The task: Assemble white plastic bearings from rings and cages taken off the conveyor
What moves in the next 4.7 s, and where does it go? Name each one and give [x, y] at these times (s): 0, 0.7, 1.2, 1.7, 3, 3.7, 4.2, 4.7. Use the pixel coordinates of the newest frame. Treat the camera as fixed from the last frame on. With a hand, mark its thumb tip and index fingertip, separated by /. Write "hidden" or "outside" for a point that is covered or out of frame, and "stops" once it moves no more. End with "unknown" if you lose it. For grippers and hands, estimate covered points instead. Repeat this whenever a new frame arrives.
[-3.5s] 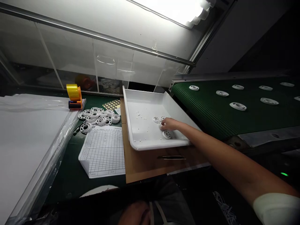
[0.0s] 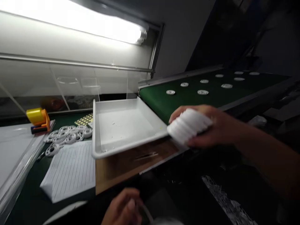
stack of large white plastic rings: [188, 127] [163, 163] [155, 172] [155, 182] [154, 171] [157, 175] [159, 178] [154, 183]
stack of small white plastic bearings: hidden [134, 173] [142, 177] [143, 189] [144, 194] [71, 140] [119, 188] [139, 189]
left hand: [135, 189]/[142, 192] [130, 158]/[132, 158] [139, 186]/[140, 173] [154, 190]/[144, 178] [155, 197]/[147, 180] [80, 140]/[73, 136] [133, 196]/[121, 174] [155, 201]/[139, 173]
right hand: [181, 141]/[177, 131] [158, 165]/[153, 171] [146, 184]/[143, 168] [146, 204]/[139, 169] [147, 185]/[144, 180] unknown

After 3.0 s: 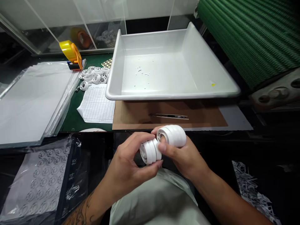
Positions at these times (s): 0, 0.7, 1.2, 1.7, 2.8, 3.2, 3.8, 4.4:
stack of large white plastic rings: [172, 136] [175, 142] [178, 146] [166, 149] [182, 153] [183, 158] [192, 156] [191, 159]
stack of small white plastic bearings: [150, 152] [88, 78] [122, 135] [145, 144] [154, 152] [154, 149] [160, 153] [160, 150]
left hand: [163, 160]/[158, 140] [97, 80]/[91, 74] [134, 149]/[129, 124] [161, 164]/[151, 129] [171, 166]/[159, 143] [169, 145]/[160, 145] [178, 160]/[166, 143] [181, 153]/[168, 141]

